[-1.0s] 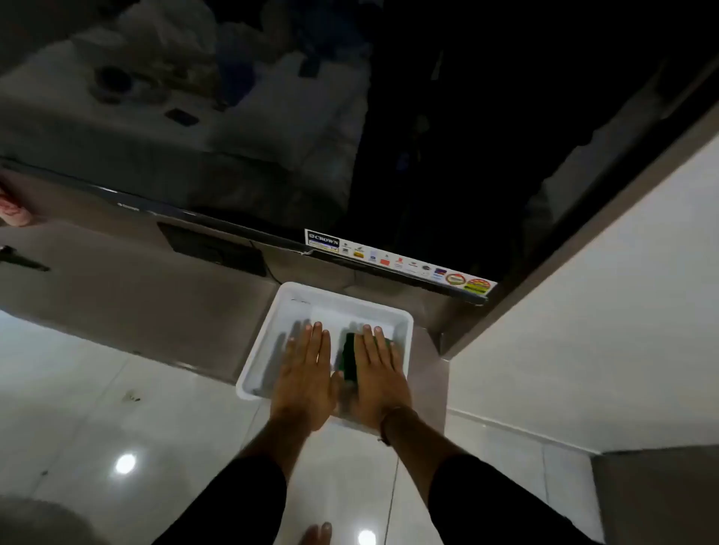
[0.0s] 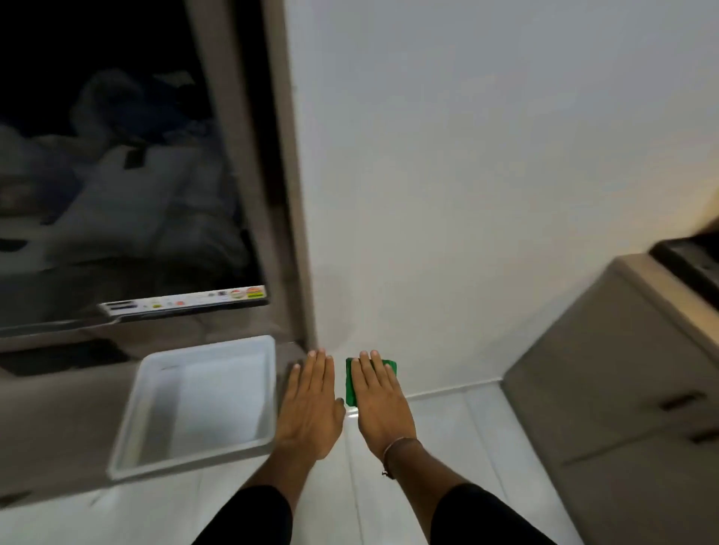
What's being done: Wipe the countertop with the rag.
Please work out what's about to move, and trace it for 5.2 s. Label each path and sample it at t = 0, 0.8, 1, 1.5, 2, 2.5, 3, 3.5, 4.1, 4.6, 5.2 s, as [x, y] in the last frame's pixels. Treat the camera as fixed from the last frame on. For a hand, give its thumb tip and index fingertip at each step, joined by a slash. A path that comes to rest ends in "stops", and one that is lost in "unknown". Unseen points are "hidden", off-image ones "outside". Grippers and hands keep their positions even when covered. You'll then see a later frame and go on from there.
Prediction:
green rag: [366, 380] outside outside outside outside outside outside outside outside outside outside
left hand: [346, 393]/[327, 352] outside outside outside stops
right hand: [367, 395]/[360, 352] outside outside outside outside outside outside outside outside outside outside

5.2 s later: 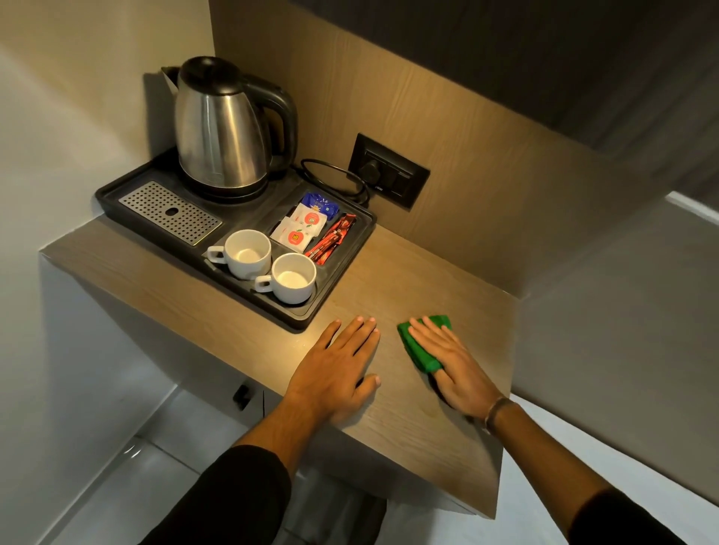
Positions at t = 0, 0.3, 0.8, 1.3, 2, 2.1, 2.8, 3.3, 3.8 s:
green rag: [424, 342] [393, 304] [430, 410] [432, 425] [445, 387] [471, 356] [431, 415] [397, 403] outside
left hand: [378, 372]/[376, 327] [379, 372]/[376, 327] [377, 373]/[375, 328] [377, 373]/[375, 328] [378, 373]/[375, 327] [378, 373]/[375, 327] [379, 374]/[375, 327] [320, 450]/[308, 386] outside
right hand: [438, 366]/[412, 325] [408, 337]/[386, 299] [442, 444]/[420, 392] [450, 461]/[428, 408] [452, 416]/[436, 366] [474, 375]/[465, 331] [435, 451]/[425, 393] [397, 435]/[386, 380] outside

